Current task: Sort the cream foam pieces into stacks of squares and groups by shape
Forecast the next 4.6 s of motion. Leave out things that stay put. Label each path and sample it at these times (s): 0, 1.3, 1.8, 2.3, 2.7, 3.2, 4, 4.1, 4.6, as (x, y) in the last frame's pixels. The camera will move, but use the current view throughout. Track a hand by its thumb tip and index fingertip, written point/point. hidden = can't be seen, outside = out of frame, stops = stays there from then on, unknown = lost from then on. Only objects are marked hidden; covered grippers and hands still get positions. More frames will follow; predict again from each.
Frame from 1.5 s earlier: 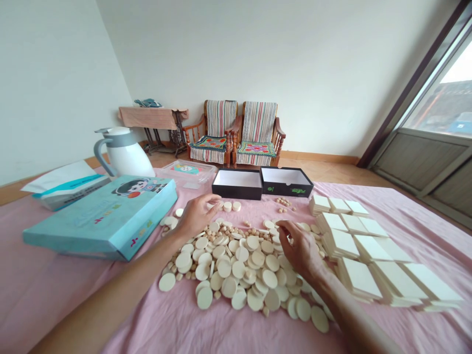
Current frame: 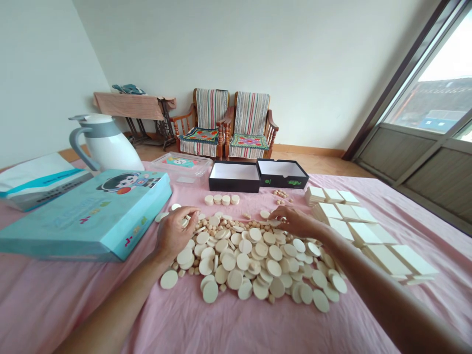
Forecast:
cream foam disc: (275, 221) (235, 198) stops
right hand: (282, 224)/(270, 222) (239, 200)/(232, 196) (238, 195)/(237, 195) (234, 203)/(235, 199) (231, 202)/(224, 196) (235, 194)/(225, 190) (233, 201)/(223, 192) (237, 198)/(227, 192) (250, 217)/(242, 218)

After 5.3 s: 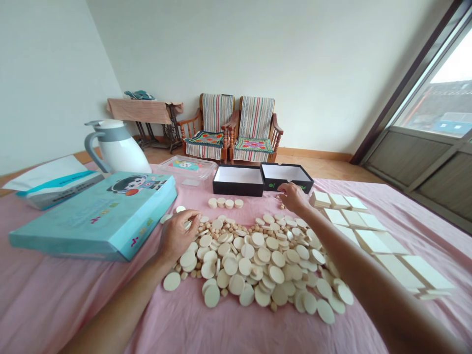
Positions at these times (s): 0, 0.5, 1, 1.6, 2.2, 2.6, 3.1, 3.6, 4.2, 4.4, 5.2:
small bunch of cream foam discs: (187, 224) (188, 225) (188, 225) (190, 225) (257, 239) (223, 196) (222, 198) (233, 201) (228, 196) stops
cream foam disc: (181, 209) (181, 209) (181, 209) (181, 209) (181, 209) (181, 209) (181, 209) (181, 209) hidden hidden (193, 203)
left hand: (200, 217)/(201, 216) (201, 217)/(202, 217) (201, 217)/(202, 217) (201, 218)/(204, 217) (264, 247)/(267, 238) (228, 199)/(229, 193) (227, 207)/(225, 204) (235, 203)/(235, 205) (194, 205)/(191, 199) (191, 209)/(189, 203) (196, 207)/(196, 207)
right hand: (282, 196)/(277, 194) (272, 232)/(264, 233) (272, 231)/(266, 231) (273, 228)/(270, 233) (286, 228)/(284, 233) stops

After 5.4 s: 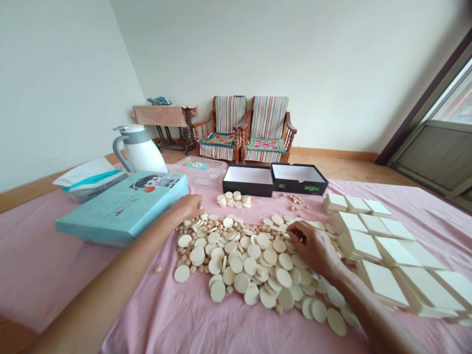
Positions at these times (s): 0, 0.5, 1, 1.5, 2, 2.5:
cream foam disc: (200, 206) (220, 197) stops
small wooden bead: hidden hidden hidden (259, 225) (287, 200) hidden
left hand: (201, 212)/(200, 210) (222, 199)/(222, 195) (232, 216)/(236, 213) (224, 216)/(228, 216) stops
right hand: (291, 233)/(289, 236) (292, 233)/(289, 237) (285, 231)/(279, 232) (266, 225)/(260, 227) (292, 206)/(284, 205) (272, 229)/(264, 231)

